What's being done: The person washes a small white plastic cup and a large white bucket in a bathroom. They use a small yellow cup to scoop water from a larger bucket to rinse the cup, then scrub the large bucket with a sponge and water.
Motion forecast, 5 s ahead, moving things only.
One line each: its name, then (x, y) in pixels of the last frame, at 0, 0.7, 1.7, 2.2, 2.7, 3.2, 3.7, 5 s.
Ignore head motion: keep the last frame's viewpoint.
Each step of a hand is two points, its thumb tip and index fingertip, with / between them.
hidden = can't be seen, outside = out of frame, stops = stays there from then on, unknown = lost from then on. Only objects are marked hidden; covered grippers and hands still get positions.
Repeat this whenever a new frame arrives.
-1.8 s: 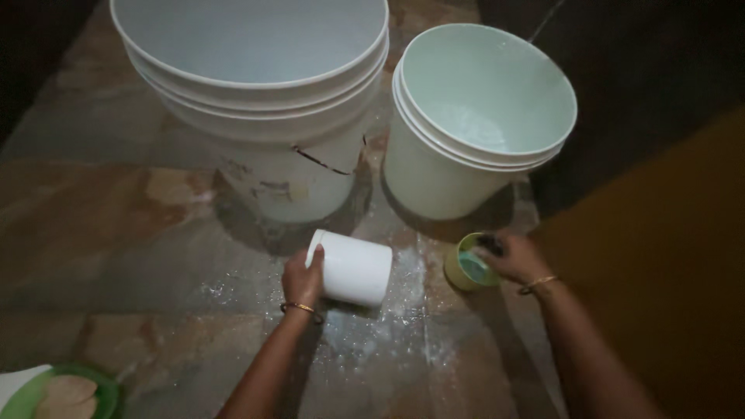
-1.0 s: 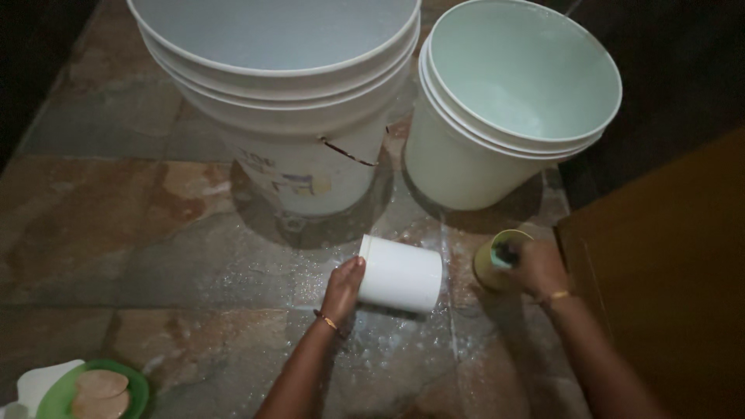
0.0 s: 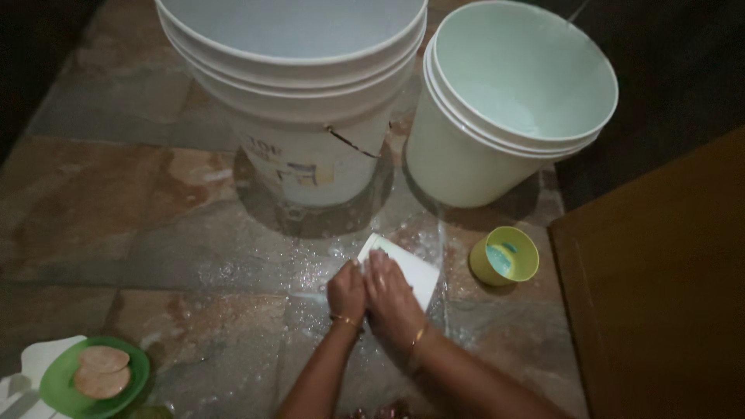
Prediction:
small white plastic mug: (402, 272) (390, 284) (390, 283) (388, 300) (382, 293) (398, 278) (391, 277) (381, 289)
left hand: (357, 261)/(360, 268) (367, 259)/(361, 270) (350, 260)/(356, 269) (351, 267)/(358, 276) (349, 266)/(355, 285) (349, 253)/(357, 267) stops
right hand: (375, 302)/(370, 255) (405, 327)/(416, 282) (375, 294)/(371, 255) (375, 317)/(376, 257) (394, 338)/(406, 282) (379, 311)/(373, 276) (374, 289)/(372, 251) (396, 324)/(406, 276)

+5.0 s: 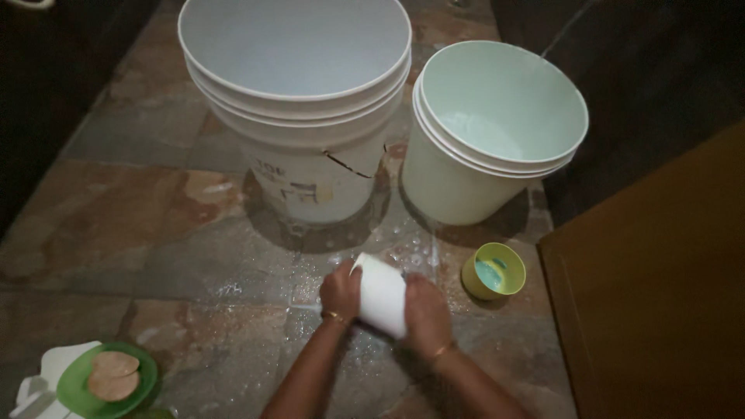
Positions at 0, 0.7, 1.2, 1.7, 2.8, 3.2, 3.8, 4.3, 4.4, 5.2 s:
small white plastic mug: (380, 296) (387, 291) (385, 312) (381, 299) (388, 296) (378, 306) (376, 303) (384, 294) (396, 298) (384, 303)
dark scrub pad: (406, 279) hidden hidden (402, 283) hidden hidden (397, 290) (394, 296) (398, 312) (397, 314)
left hand: (353, 266)/(355, 273) (354, 266)/(359, 280) (362, 275)/(361, 284) (357, 273)/(360, 288) (348, 271)/(358, 288) (354, 275)/(356, 286) (362, 275)/(355, 281) (354, 269)/(356, 280) (351, 269)/(360, 287) (350, 277)/(355, 295)
right hand: (393, 329)/(403, 282) (365, 310)/(370, 273) (376, 330)/(381, 273) (387, 341)/(399, 289) (367, 327)/(372, 269) (367, 331)/(377, 266) (383, 352)/(397, 295) (380, 334)/(391, 294) (374, 335)/(372, 296) (365, 335)/(370, 273)

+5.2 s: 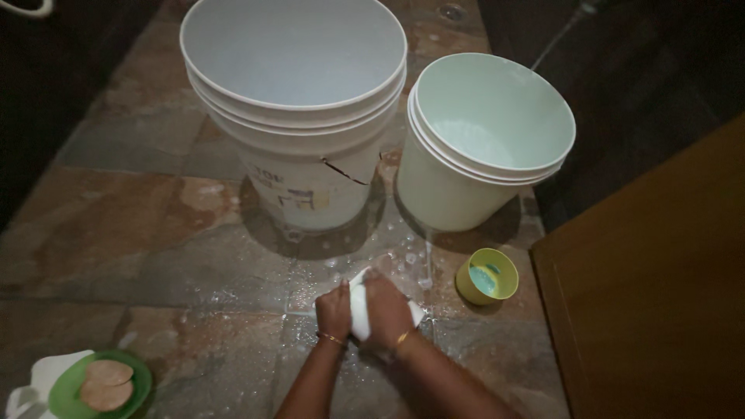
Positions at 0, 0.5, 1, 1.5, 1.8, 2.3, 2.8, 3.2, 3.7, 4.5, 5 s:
small white plastic mug: (380, 306) (391, 311) (376, 317) (385, 303) (385, 313) (404, 229) (426, 231) (422, 227) (409, 211) (409, 215) (414, 250)
dark scrub pad: (392, 318) (392, 321) (392, 315) (393, 310) (419, 305) (465, 296) stops
left hand: (346, 282)/(351, 299) (348, 271)/(357, 294) (361, 284)/(358, 293) (372, 275)/(355, 280) (368, 275)/(354, 277) (382, 213)/(373, 209) (388, 204)/(393, 204) (374, 205)/(390, 204) (361, 217)/(384, 212) (362, 217)/(385, 213) (413, 218)/(405, 220)
right hand: (361, 337)/(365, 277) (353, 333)/(356, 299) (369, 339)/(377, 285) (386, 339)/(398, 294) (399, 342)/(410, 314) (507, 133)/(495, 143) (464, 129)/(453, 140) (474, 130)/(462, 141) (483, 121)/(475, 127) (451, 138)/(445, 151) (466, 128)/(460, 137)

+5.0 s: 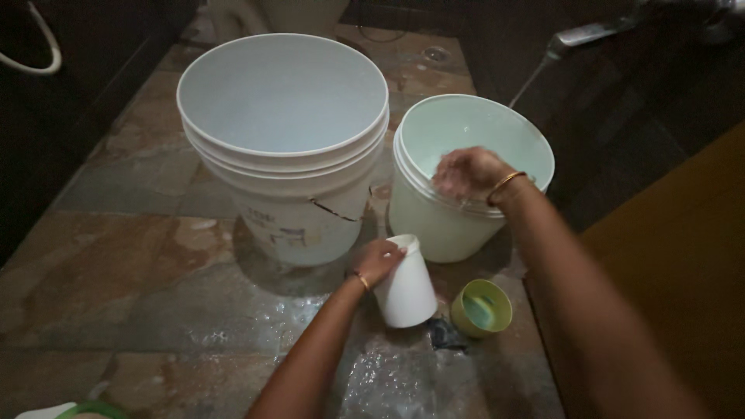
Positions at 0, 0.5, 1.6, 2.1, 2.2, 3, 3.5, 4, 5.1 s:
small white plastic mug: (404, 283) (399, 293) (405, 283) (408, 284) (414, 282) (408, 308) (395, 285) (393, 270) (402, 279)
left hand: (401, 250)/(394, 252) (409, 274)/(400, 270) (392, 308)/(398, 302) (393, 307)/(398, 299) (395, 303)/(399, 299) (402, 309)/(399, 302) (350, 267)/(366, 265) (349, 255)/(364, 254) (395, 289)/(401, 281)
right hand: (448, 162)/(442, 171) (465, 162)/(459, 171) (486, 154)/(476, 164) (423, 216)/(416, 229) (423, 204)/(419, 204) (448, 182)/(465, 201) (475, 163)/(473, 171) (461, 156)/(457, 163) (412, 281)/(406, 269)

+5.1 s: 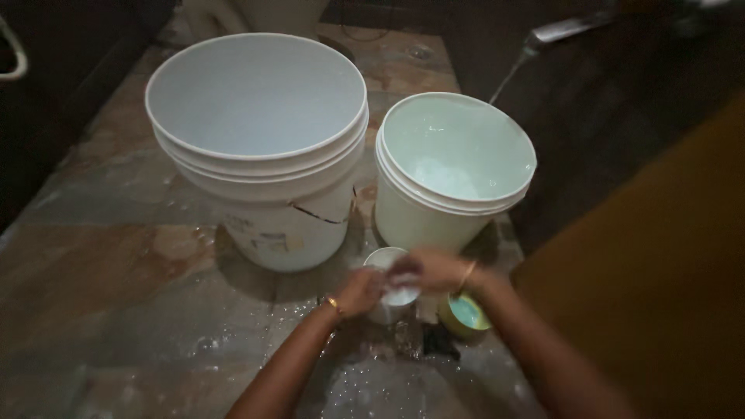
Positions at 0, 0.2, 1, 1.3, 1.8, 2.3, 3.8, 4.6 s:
small white plastic mug: (391, 283) (391, 284) (370, 287) (456, 144) (515, 130) (515, 130) (277, 227) (318, 232)
large white bucket with wire handle: (262, 152) (262, 152) (262, 152) (262, 152) (270, 150) (269, 158) (294, 208) (331, 238)
chrome tap handle: hidden outside outside outside outside (610, 10) outside outside
left hand: (384, 293)/(390, 285) (357, 296)/(361, 278) (311, 259)/(294, 210) (314, 179)/(307, 118) (321, 178)/(300, 167) (310, 179)/(297, 171) (321, 320)/(319, 327) (329, 342)/(327, 354)
right hand: (400, 284)/(393, 273) (394, 319)/(403, 316) (420, 270)/(408, 274) (506, 138)/(505, 154) (589, 30)/outside (587, 42)/outside (279, 249)/(278, 241) (294, 268)/(293, 264)

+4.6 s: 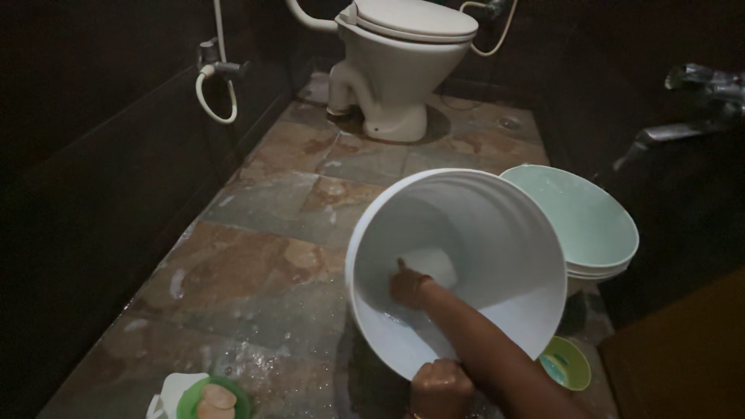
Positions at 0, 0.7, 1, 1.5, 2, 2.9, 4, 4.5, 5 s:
small white plastic mug: (426, 270) (431, 208) (608, 231) outside outside outside stops
large white bucket with wire handle: (456, 277) (431, 225) (412, 207) (403, 204) (415, 229) (429, 376) (393, 270) (391, 262) (391, 255)
left hand: (450, 366)/(448, 376) (462, 319)/(458, 321) (447, 272)/(443, 276) (443, 270)/(423, 265) (429, 313)/(400, 297) outside (413, 174)/(392, 151) (415, 176)/(395, 155) (418, 181)/(400, 157)
right hand: (408, 297)/(406, 294) (434, 230)/(447, 216) (648, 279)/(659, 238) outside outside outside (458, 355)/(439, 358) (460, 344)/(442, 347) (459, 335)/(445, 340)

